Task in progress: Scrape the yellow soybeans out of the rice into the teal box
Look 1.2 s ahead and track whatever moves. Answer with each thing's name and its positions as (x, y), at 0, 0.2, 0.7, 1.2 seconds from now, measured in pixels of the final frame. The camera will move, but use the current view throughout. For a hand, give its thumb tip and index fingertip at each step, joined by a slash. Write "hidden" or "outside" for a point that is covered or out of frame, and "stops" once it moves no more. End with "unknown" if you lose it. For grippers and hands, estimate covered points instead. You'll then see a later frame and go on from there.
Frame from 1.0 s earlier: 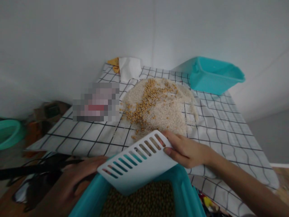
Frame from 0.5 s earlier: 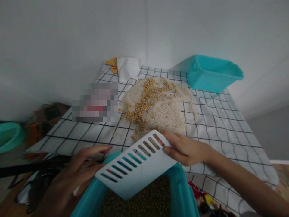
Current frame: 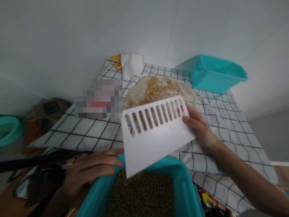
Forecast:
white slotted plastic scraper: (156, 134) (168, 108) (162, 127) (159, 131)
right hand: (181, 119)/(172, 112) (189, 107)/(183, 97) (179, 125)/(177, 116) (173, 135)/(175, 130)

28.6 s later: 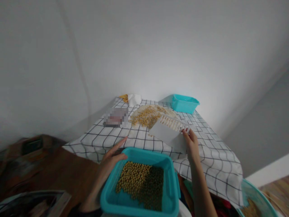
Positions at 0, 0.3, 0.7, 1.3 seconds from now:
teal box with soybeans: (141, 183) (135, 182) (138, 181) (140, 181)
right hand: (183, 131)/(181, 130) (181, 129)/(178, 130) (178, 129)/(175, 129) (178, 129)/(175, 129)

